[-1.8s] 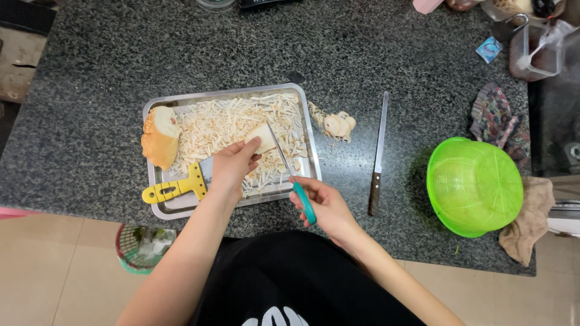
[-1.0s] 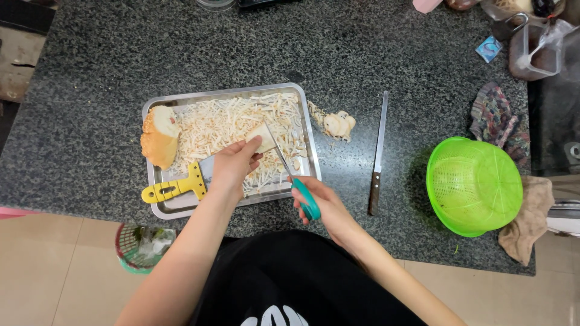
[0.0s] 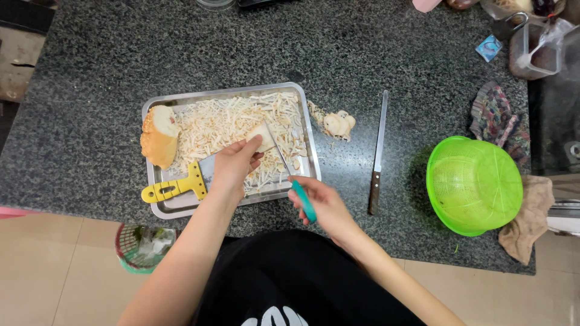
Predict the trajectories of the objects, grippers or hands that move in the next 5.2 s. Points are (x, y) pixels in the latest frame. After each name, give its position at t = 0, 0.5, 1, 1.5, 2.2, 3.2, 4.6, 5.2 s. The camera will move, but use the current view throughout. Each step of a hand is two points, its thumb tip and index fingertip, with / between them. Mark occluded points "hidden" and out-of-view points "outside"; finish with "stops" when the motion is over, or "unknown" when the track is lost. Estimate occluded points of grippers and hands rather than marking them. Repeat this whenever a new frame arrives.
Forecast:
left hand: (260, 138)/(254, 144) (260, 138)/(254, 145) (260, 138)/(255, 144) (260, 137)/(257, 144) (253, 134)/(253, 142) (261, 138)/(259, 145) (248, 132)/(254, 141) (255, 138)/(258, 141)

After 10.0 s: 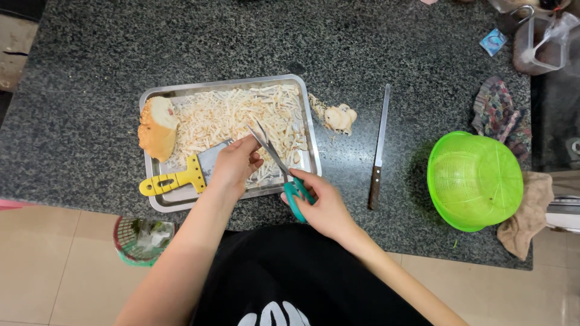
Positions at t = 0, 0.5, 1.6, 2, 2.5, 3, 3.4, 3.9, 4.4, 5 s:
teal-handled scissors: (285, 170) (285, 170) (285, 171) (287, 170) (287, 170) (286, 171) (287, 171) (289, 172) (334, 163) (338, 168)
left hand: (260, 137)/(259, 137) (261, 139)/(261, 138) (259, 137)/(259, 143) (259, 134)/(258, 135) (260, 138)/(258, 136) (259, 141)/(257, 139) (260, 139)/(256, 138) (260, 142)/(256, 139) (261, 157)/(257, 139) (299, 160)/(295, 160)
right hand: (290, 200)/(290, 170) (289, 200)/(290, 172) (291, 200)/(288, 172) (294, 199)/(291, 172) (294, 200)/(290, 173) (294, 199)/(290, 170) (293, 200)/(291, 172) (299, 200)/(293, 176) (324, 179)/(335, 167) (330, 184)/(338, 176)

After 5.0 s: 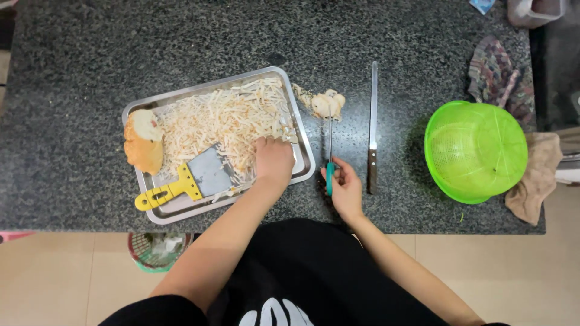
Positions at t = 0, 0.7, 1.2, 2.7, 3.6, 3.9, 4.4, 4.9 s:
teal-handled scissors: (330, 152) (283, 162) (280, 162) (275, 165) (275, 167) (278, 168) (277, 169) (325, 152)
left hand: (289, 149)/(286, 150) (246, 135)/(247, 134) (246, 134)/(248, 131) (247, 139)/(250, 140) (247, 140)/(248, 142) (246, 140)/(248, 142) (246, 142)/(247, 142) (263, 154)/(260, 148)
right hand: (323, 170)/(332, 161) (286, 189)/(288, 160) (292, 190)/(286, 162) (277, 193)/(280, 168) (287, 197)/(281, 168) (290, 195)/(283, 170) (290, 195)/(281, 169) (320, 170)/(329, 153)

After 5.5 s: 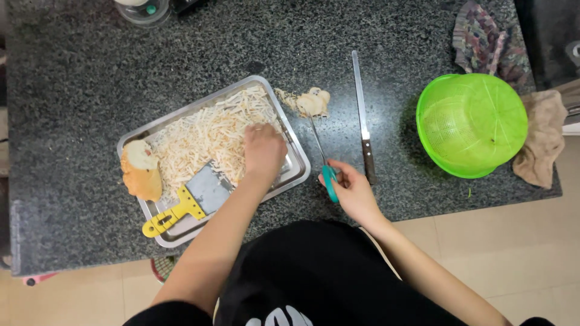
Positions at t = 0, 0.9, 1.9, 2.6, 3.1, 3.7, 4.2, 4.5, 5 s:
teal-handled scissors: (324, 158) (281, 174) (275, 177) (322, 150) (349, 140) (346, 136) (315, 145) (278, 166) (277, 169)
small thin white bread slice: hidden hidden hidden hidden hidden hidden (249, 132) (239, 140) (239, 141)
left hand: (284, 142)/(278, 141) (237, 143)/(240, 147) (239, 144)/(241, 152) (246, 148)/(238, 147) (302, 119)/(306, 114) (305, 113)/(304, 115) (242, 139)/(240, 137) (232, 146)/(232, 142) (232, 146)/(233, 143)
right hand: (320, 180)/(328, 164) (288, 190)/(284, 180) (283, 198)/(280, 181) (312, 159)/(324, 143) (346, 159)/(362, 139) (344, 158)/(359, 139) (321, 170)/(324, 146) (289, 186)/(283, 170) (285, 195)/(282, 172)

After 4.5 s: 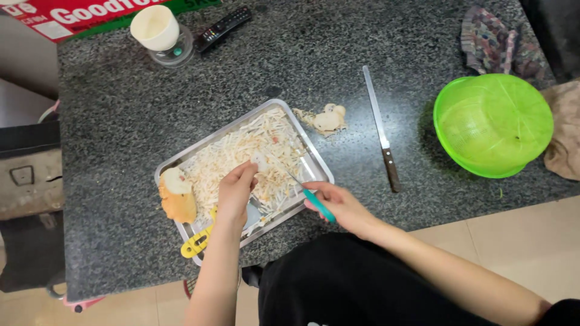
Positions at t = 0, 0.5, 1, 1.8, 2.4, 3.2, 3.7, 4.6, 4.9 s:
teal-handled scissors: (298, 183) (297, 185) (294, 186) (294, 188) (295, 191) (296, 194) stops
right hand: (311, 201)/(304, 186) (308, 210)/(303, 188) (303, 210)/(300, 188) (304, 210)/(301, 190) (304, 214)/(302, 192) stops

